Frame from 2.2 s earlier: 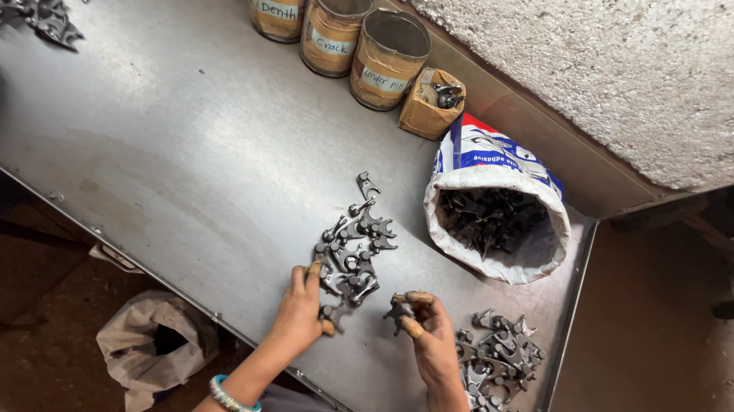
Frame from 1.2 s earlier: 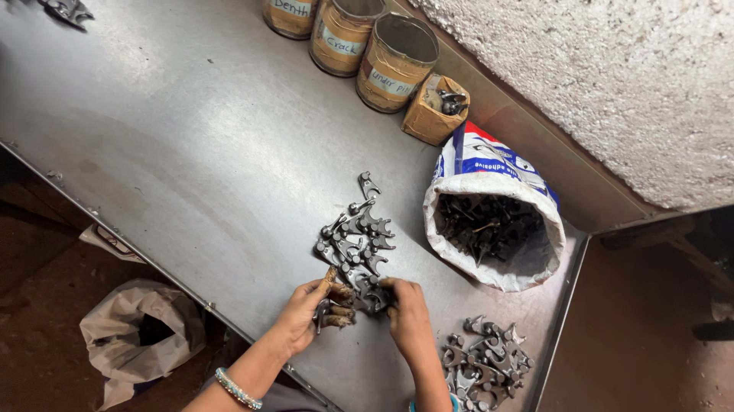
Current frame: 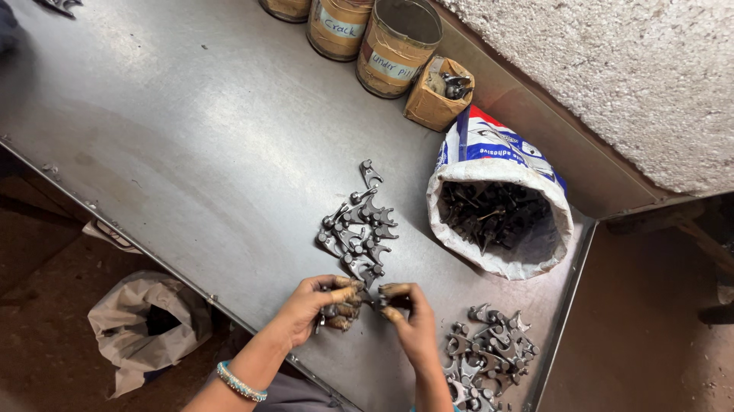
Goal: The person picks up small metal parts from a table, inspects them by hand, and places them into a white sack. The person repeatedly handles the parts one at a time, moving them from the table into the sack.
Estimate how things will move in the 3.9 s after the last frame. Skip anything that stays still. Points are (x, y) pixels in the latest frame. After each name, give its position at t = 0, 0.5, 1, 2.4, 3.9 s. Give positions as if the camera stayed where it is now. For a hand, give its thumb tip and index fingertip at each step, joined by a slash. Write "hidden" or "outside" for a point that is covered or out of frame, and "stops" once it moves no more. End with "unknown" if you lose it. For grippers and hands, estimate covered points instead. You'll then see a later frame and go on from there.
handful of metal fork parts: (334, 310) (356, 330) (336, 299) (307, 269) (273, 313)
left hand: (347, 287)/(355, 285) (371, 298)/(379, 304) (338, 273)/(347, 261) (325, 256)/(319, 233) (282, 303)/(279, 289)
right hand: (385, 310)/(388, 292) (412, 316)/(416, 293) (377, 289)/(371, 265) (342, 306)/(362, 291) (379, 303)/(390, 279)

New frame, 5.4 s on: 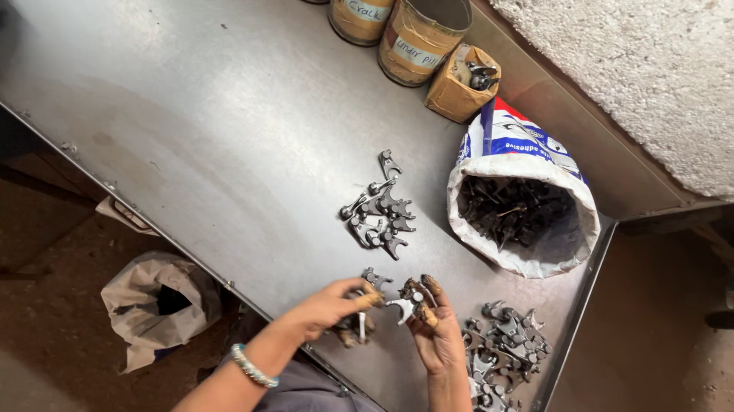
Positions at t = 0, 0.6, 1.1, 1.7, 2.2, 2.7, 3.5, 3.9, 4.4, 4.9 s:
small metal fork part: hidden hidden hidden hidden hidden hidden (388, 290) (416, 291) (507, 251) (460, 293)
handful of metal fork parts: (354, 323) (345, 316) (324, 294) (330, 285) (341, 296) (353, 296) (337, 293) (343, 295) (480, 210) hidden
left hand: (373, 295)/(375, 302) (352, 279)/(368, 292) (325, 266)/(337, 266) (323, 257)/(336, 256) (341, 265)/(362, 266) (339, 273)/(360, 271) (324, 267)/(345, 264) (332, 269)/(354, 269) (479, 183)/(482, 187) (459, 228)/(460, 216)
right hand: (424, 308)/(428, 283) (395, 301)/(392, 289) (372, 289)/(384, 271) (366, 276)/(379, 262) (423, 299)/(417, 300) (388, 259)/(397, 243) (380, 301)/(401, 282) (424, 301)/(423, 289) (509, 261)/(512, 254) (472, 306)/(470, 296)

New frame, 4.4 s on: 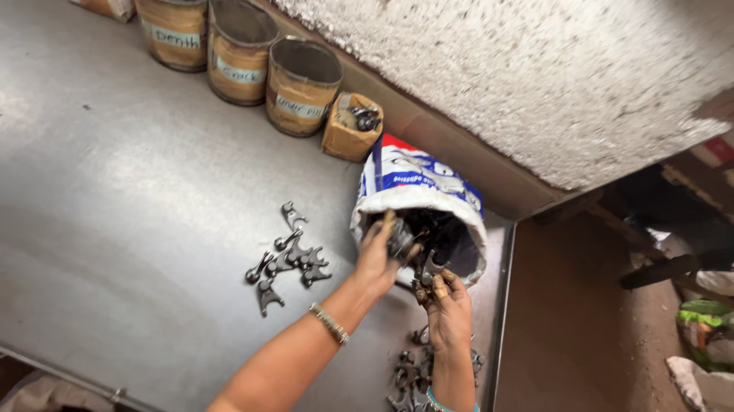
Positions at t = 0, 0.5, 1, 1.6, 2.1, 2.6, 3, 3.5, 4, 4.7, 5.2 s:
small metal fork part: hidden hidden hidden hidden hidden hidden (347, 302) (347, 302) (347, 302) (344, 301) (358, 332)
small metal fork part: (434, 270) (400, 323) (386, 355) (334, 367) hidden hidden hidden hidden hidden hidden hidden
left hand: (390, 214)/(395, 217) (380, 261)/(381, 249) (288, 299)/(297, 243) (321, 342)/(318, 320) (129, 392)/(128, 392) outside (122, 337)/(91, 331) (310, 356)/(308, 340) (313, 358)/(321, 346) (286, 339)/(300, 322) (281, 334)/(294, 320)
right hand: (437, 280)/(438, 273) (413, 333)/(410, 323) (401, 365)/(399, 352) (346, 370)/(343, 362) (349, 330)/(363, 299) (362, 333)/(375, 325) (377, 341)/(368, 340) (372, 349)/(364, 349) (342, 374)/(350, 354) (348, 314)/(349, 289) (370, 335)/(373, 311)

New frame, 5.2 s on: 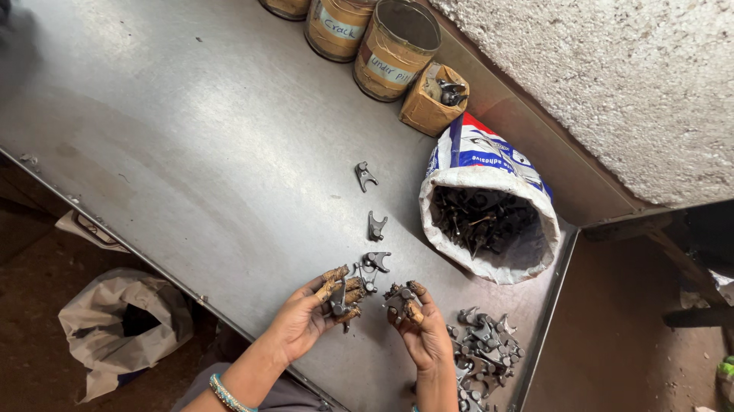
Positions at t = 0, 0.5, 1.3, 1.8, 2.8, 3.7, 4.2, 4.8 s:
small metal fork part: (376, 227) (376, 227) (376, 227) (376, 227) (376, 227) (371, 246) (404, 280) (493, 225)
handful of metal fork parts: (341, 299) (336, 317) (335, 325) (330, 313) (324, 299) (330, 301) (336, 302) (459, 211)
left hand: (328, 284)/(340, 275) (335, 287)/(348, 292) (342, 298)/(348, 296) (325, 284)/(341, 290) (304, 272)/(324, 273) (315, 289)/(324, 276) (323, 289)/(333, 278) (467, 190)/(468, 182)
right hand: (408, 305)/(413, 284) (369, 295)/(374, 273) (394, 306)/(387, 301) (372, 273)/(377, 255) (367, 304)/(375, 291) (362, 250)/(374, 240) (420, 281)/(414, 284) (507, 224)/(503, 221)

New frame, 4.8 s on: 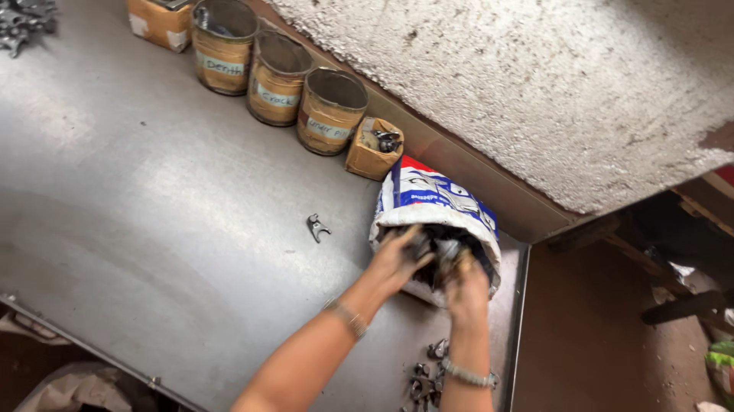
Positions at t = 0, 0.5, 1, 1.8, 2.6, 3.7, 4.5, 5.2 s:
small metal fork part: (317, 227) (328, 220) (323, 279) (328, 318) hidden hidden hidden hidden
handful of metal fork parts: hidden hidden hidden (307, 369) (312, 375) (299, 371) (301, 377) (289, 374)
left hand: (418, 225)/(419, 217) (340, 245)/(339, 218) (329, 298)/(332, 274) (308, 358)/(307, 351) (304, 347)/(312, 344) (319, 362)/(299, 323) (301, 350)/(312, 349) (303, 360)/(304, 340)
right hand: (465, 251)/(461, 249) (347, 347)/(348, 328) (328, 382)/(337, 361) (349, 347)/(346, 342) (343, 355)/(343, 340) (368, 366)/(379, 348) (357, 370)/(362, 355) (366, 348)/(373, 325)

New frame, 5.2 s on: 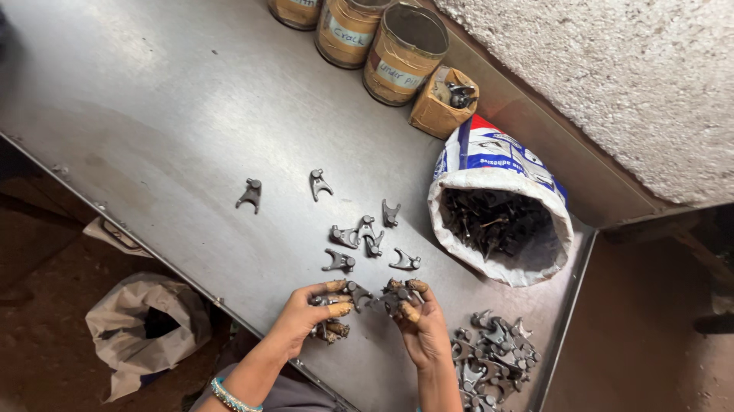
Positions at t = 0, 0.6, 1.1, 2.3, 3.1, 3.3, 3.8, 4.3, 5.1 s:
handful of metal fork parts: (329, 315) (347, 324) (325, 292) (338, 309) (416, 270) (490, 215) hidden hidden hidden
small metal fork part: (250, 195) (250, 195) (250, 195) (250, 195) (250, 195) (250, 195) (252, 187) (305, 192) hidden
small metal fork part: (405, 261) (405, 261) (405, 261) (405, 261) (459, 285) (511, 240) (397, 261) (394, 317) (383, 331)
small metal fork part: (339, 262) (339, 262) (339, 262) (339, 262) (339, 262) (339, 262) (339, 262) (339, 262) (363, 305)
left hand: (344, 305)/(345, 287) (347, 294)/(361, 296) (337, 277)/(342, 272) (327, 282)/(344, 286) (419, 239)/(420, 251) (508, 194)/(503, 187) (284, 229)/(269, 192) (295, 249)/(314, 189) (348, 300)/(352, 288)
right hand: (403, 305)/(412, 284) (373, 304)/(376, 292) (390, 308)/(402, 287) (375, 301)/(391, 298) (472, 281)/(469, 277) (519, 235)/(525, 227) (393, 283)/(400, 254) (392, 326)/(405, 311) (384, 337)/(388, 327)

